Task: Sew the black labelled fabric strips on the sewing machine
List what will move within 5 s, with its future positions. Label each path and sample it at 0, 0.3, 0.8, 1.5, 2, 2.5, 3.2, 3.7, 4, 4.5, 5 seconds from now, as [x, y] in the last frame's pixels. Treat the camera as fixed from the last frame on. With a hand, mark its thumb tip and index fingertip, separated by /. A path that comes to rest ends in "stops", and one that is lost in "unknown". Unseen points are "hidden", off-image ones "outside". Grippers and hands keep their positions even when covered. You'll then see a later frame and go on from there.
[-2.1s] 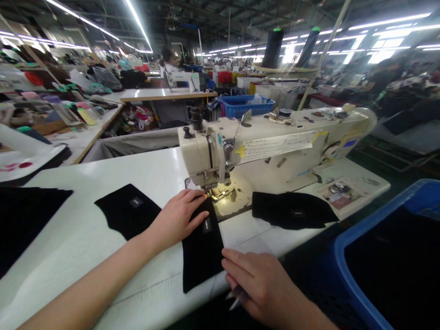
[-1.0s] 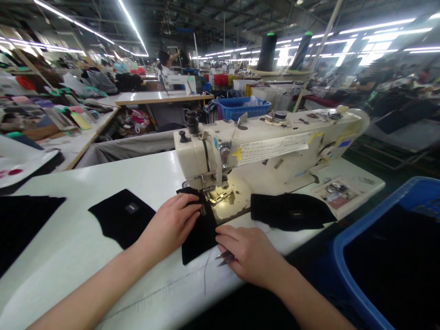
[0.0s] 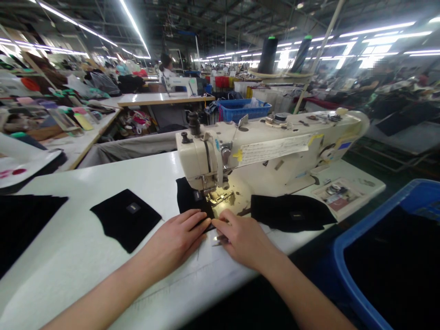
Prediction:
black labelled fabric strip: [193, 200] [191, 195] [185, 187] [183, 182] [181, 182] [154, 200] stops
black labelled fabric strip: [293, 213] [293, 213] [293, 213] [293, 213] [288, 207] [276, 215] [205, 268] [195, 285] [200, 273] [202, 278] [201, 257]
metal thread snips: [221, 240] [227, 250] [230, 259] [229, 259] [281, 226] [272, 249] [253, 293] [247, 303] [243, 294] [241, 327] [237, 307]
left hand: [205, 234]/[213, 224] [204, 227]/[212, 217] [203, 216]/[208, 209] [200, 211]/[207, 203] [202, 211]/[204, 194] [177, 238]/[178, 217] [201, 222]/[205, 216] [205, 207]/[200, 216] [211, 207]/[208, 212] [206, 236]/[213, 225] [205, 218]/[210, 208]
right hand: [222, 234]/[214, 227] [231, 243]/[222, 236] [238, 252]/[225, 246] [237, 252]/[225, 247] [275, 225]/[272, 214] [298, 214]/[290, 203] [232, 290]/[231, 290] [218, 305]/outside [214, 295]/[218, 327] [240, 302]/[224, 290] [233, 279]/[221, 277]

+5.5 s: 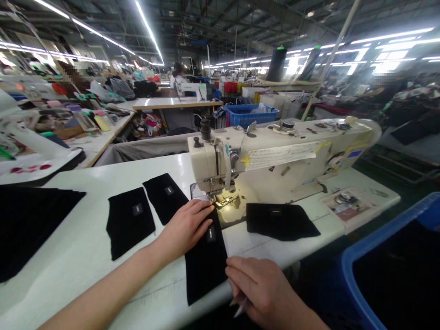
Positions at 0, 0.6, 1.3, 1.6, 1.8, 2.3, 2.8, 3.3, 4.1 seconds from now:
black labelled fabric strip: [206, 253] [207, 252] [208, 251] [204, 233] [204, 228] [202, 215] [200, 205] [196, 195] [190, 182]
metal thread snips: [239, 305] [237, 303] [240, 305] [238, 300] [235, 290] [229, 263] [226, 246] [218, 231] [242, 239]
left hand: [211, 220]/[217, 210] [211, 219]/[217, 209] [210, 228]/[218, 219] [209, 291]/[226, 275] [211, 280]/[224, 265] [212, 264]/[222, 249] [210, 245]/[220, 233] [207, 232]/[216, 220] [206, 212]/[213, 205]
right hand: [237, 282]/[225, 279] [236, 282]/[225, 279] [236, 285]/[226, 276] [236, 282]/[226, 275] [233, 275]/[224, 268] [229, 254]/[223, 251] [226, 239]/[220, 234] [223, 228]/[218, 221] [246, 235]/[235, 223]

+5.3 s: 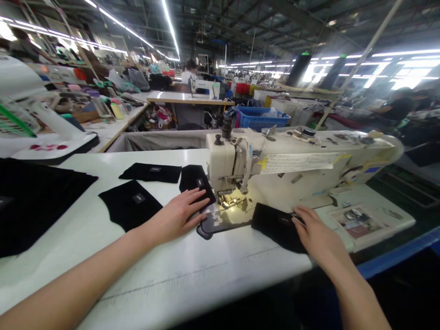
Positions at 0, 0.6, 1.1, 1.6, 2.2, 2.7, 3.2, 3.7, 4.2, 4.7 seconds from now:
black labelled fabric strip: [196, 183] [183, 187] stops
black labelled fabric strip: [278, 226] [259, 244] [221, 246] [215, 255] [214, 250] [214, 246] [215, 245] [215, 245] [213, 228] [212, 214]
metal thread snips: [298, 219] [301, 247] [274, 263] [264, 280] [248, 307] [247, 304] [245, 309] [244, 311] [242, 300] [234, 272]
left hand: [205, 214]/[211, 200] [203, 240]/[207, 208] [209, 200]/[214, 206] [219, 202]/[219, 204] [217, 210]/[223, 207] [217, 209]/[223, 207] [215, 210]/[222, 206] [216, 221]/[223, 218] [214, 280]/[230, 268] [217, 266]/[227, 253]
right hand: [297, 217]/[293, 210] [286, 243]/[279, 238] [254, 260]/[257, 275] [228, 289]/[240, 315] [240, 285]/[231, 275] [241, 282]/[232, 274] [240, 283]/[230, 274] [242, 285]/[231, 273] [239, 277]/[229, 272] [233, 259]/[226, 252]

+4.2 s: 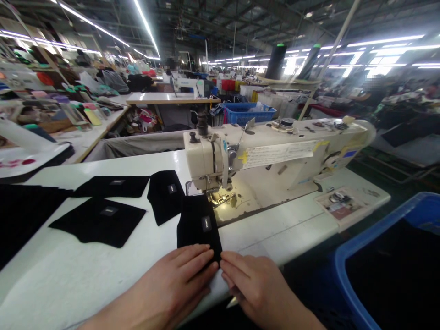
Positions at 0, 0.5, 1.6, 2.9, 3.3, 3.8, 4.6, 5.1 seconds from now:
black labelled fabric strip: [199, 230] [197, 217] [190, 193] [185, 180] [184, 178] [181, 210] [176, 222] [113, 188]
metal thread snips: [233, 298] [225, 270] [213, 228] [218, 229] [220, 228] [228, 223] [191, 219] [141, 155]
left hand: [204, 283]/[221, 268] [206, 267]/[217, 253] [203, 230]/[211, 221] [200, 210]/[207, 203] [200, 209]/[206, 197] [186, 258]/[198, 237] [165, 235]/[160, 240] [105, 196]/[112, 191]
right hand: [229, 275]/[220, 272] [223, 258]/[217, 252] [216, 224]/[215, 223] [219, 227]/[215, 220] [222, 226]/[217, 223] [228, 222]/[224, 224] [188, 225]/[190, 230] [126, 152]/[118, 148]

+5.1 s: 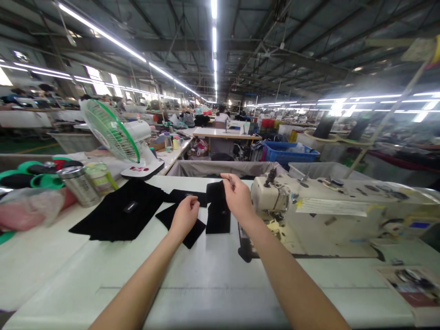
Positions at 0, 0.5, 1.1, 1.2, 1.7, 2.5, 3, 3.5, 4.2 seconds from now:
black labelled fabric strip: [184, 196] [184, 196] [184, 196] [184, 196] [184, 196] [191, 199] [201, 195] [180, 215] [176, 238]
black labelled fabric strip: [217, 200] [217, 216] [216, 211] [217, 215] [219, 225] [183, 233] [179, 236] [180, 251] hidden
metal thread snips: [231, 182] [227, 213] [226, 203] [229, 211] [230, 219] [210, 196] [205, 206] [198, 219] [191, 251]
left hand: [197, 201]/[198, 199] [175, 216]/[165, 216] [197, 206]/[198, 209] [204, 207]/[202, 207] [218, 207]/[214, 206] [175, 220]/[168, 208] [178, 217]/[175, 213] [173, 203]/[169, 190] [176, 233]/[167, 230]
right hand: [226, 180]/[220, 176] [219, 215]/[221, 212] [217, 200]/[219, 199] [218, 210]/[221, 208] [221, 220]/[223, 218] [205, 198]/[208, 193] [201, 191]/[205, 189] [184, 222]/[186, 228] [182, 255]/[181, 251]

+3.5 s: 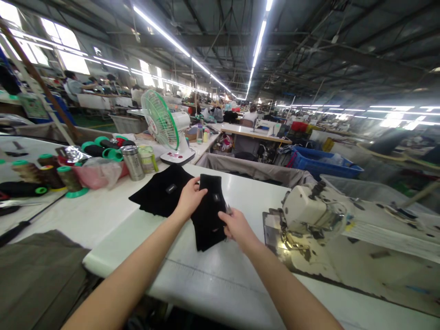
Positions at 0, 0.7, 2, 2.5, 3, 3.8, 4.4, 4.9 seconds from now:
black labelled fabric strip: [210, 204] [204, 224] hidden hidden hidden hidden hidden hidden
pile of black labelled fabric: [164, 192] [164, 192] [172, 194] [178, 195] [163, 194] [141, 171] [142, 173] [133, 175]
metal thread snips: [228, 212] [219, 240] [233, 249] [232, 249] [233, 251] [231, 254] stops
left hand: [207, 191]/[204, 178] [206, 219]/[199, 215] [172, 190]/[168, 188] [179, 192]/[177, 193] [163, 185]/[165, 179] [136, 166]/[140, 169] [137, 170]/[141, 172] [131, 174]/[136, 172]
right hand: [216, 211]/[216, 217] [211, 241]/[209, 237] [224, 244]/[224, 253] [225, 244]/[224, 254] [224, 245]/[224, 255] [222, 245]/[221, 256] stops

